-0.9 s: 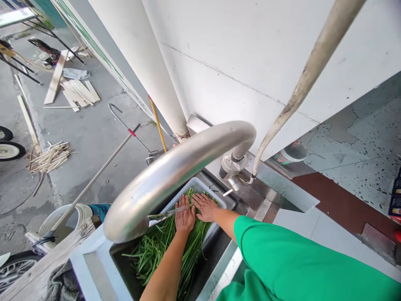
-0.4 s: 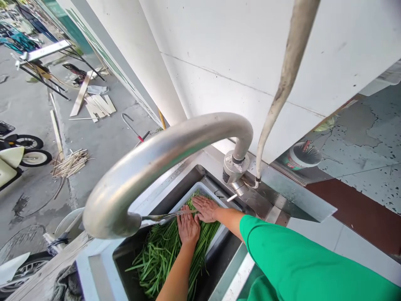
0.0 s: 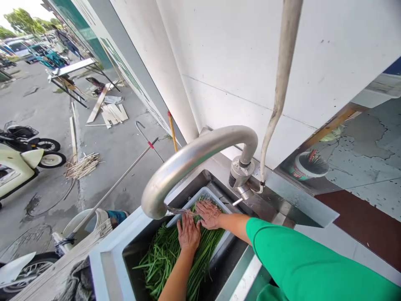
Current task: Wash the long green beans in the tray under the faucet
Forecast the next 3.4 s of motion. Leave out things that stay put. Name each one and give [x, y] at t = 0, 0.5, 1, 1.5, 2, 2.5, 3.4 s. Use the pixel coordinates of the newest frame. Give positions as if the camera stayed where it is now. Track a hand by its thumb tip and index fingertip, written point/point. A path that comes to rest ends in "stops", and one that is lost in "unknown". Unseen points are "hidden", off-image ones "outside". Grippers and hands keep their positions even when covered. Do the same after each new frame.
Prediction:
bunch of long green beans: [177, 251] [180, 253] [180, 256] [187, 248] stops
small metal faucet lever: [238, 201] [238, 201] [238, 201] [239, 200] [239, 197] [237, 196] [234, 194]
left hand: [199, 224]/[192, 213] [196, 228]/[185, 221] [194, 229]/[185, 221] [210, 251]/[200, 233] [205, 254]/[195, 238] [203, 244]/[195, 231] [203, 246]/[195, 233]
right hand: [202, 224]/[196, 210] [200, 232]/[191, 219] [208, 238]/[210, 226] [225, 221]/[233, 218] [237, 205]/[247, 214] [241, 203]/[237, 207] [230, 210]/[232, 216]

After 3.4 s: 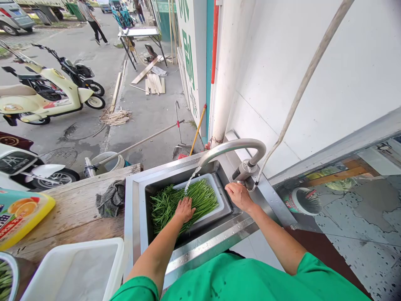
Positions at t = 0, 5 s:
white rectangular plastic tray: [195, 200] [206, 222]
right hand: [227, 188]/[227, 193] [176, 223]/[180, 238]

